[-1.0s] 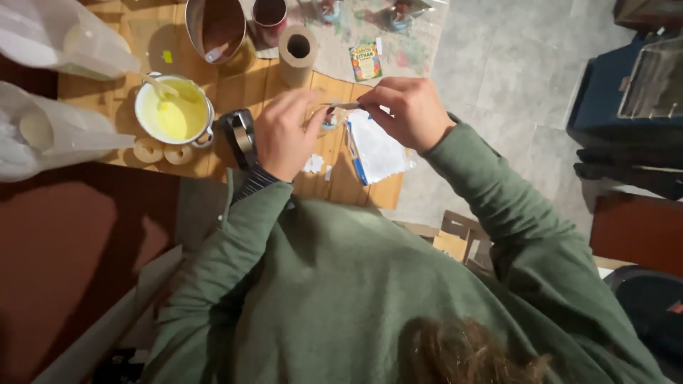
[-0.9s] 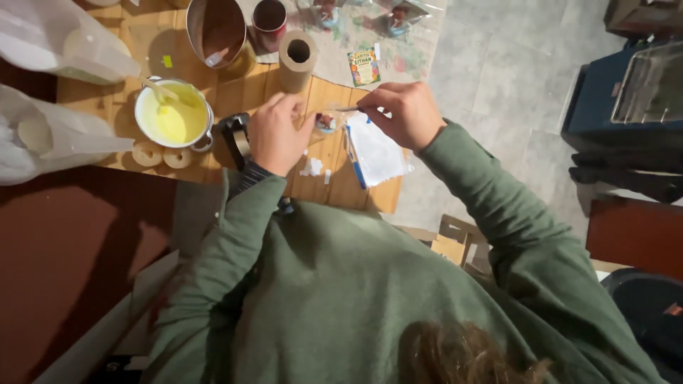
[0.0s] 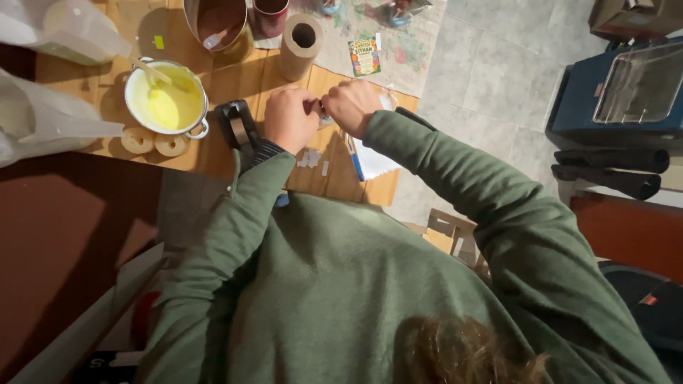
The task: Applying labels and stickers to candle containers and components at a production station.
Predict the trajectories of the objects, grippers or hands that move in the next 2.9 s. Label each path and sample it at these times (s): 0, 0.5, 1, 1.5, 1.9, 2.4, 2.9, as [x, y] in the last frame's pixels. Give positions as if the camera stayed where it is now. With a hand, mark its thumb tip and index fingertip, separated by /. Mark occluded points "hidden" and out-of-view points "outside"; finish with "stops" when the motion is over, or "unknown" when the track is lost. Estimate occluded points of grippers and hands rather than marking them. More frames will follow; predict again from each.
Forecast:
small candle in clear cellophane bag: [324, 112] [325, 115] [326, 115] [328, 119] [327, 129] stops
left hand: [317, 102]/[312, 105] [317, 101]/[314, 103] [318, 101]/[314, 102] [308, 125]/[311, 118] [239, 189]/[239, 181] [252, 194]/[252, 190] [250, 199]/[261, 186]
right hand: [333, 108]/[335, 108] [335, 107]/[336, 106] [339, 107]/[339, 107] [359, 116]/[356, 108] [293, 168]/[292, 168] [273, 171]/[276, 174] [278, 187]/[279, 190]

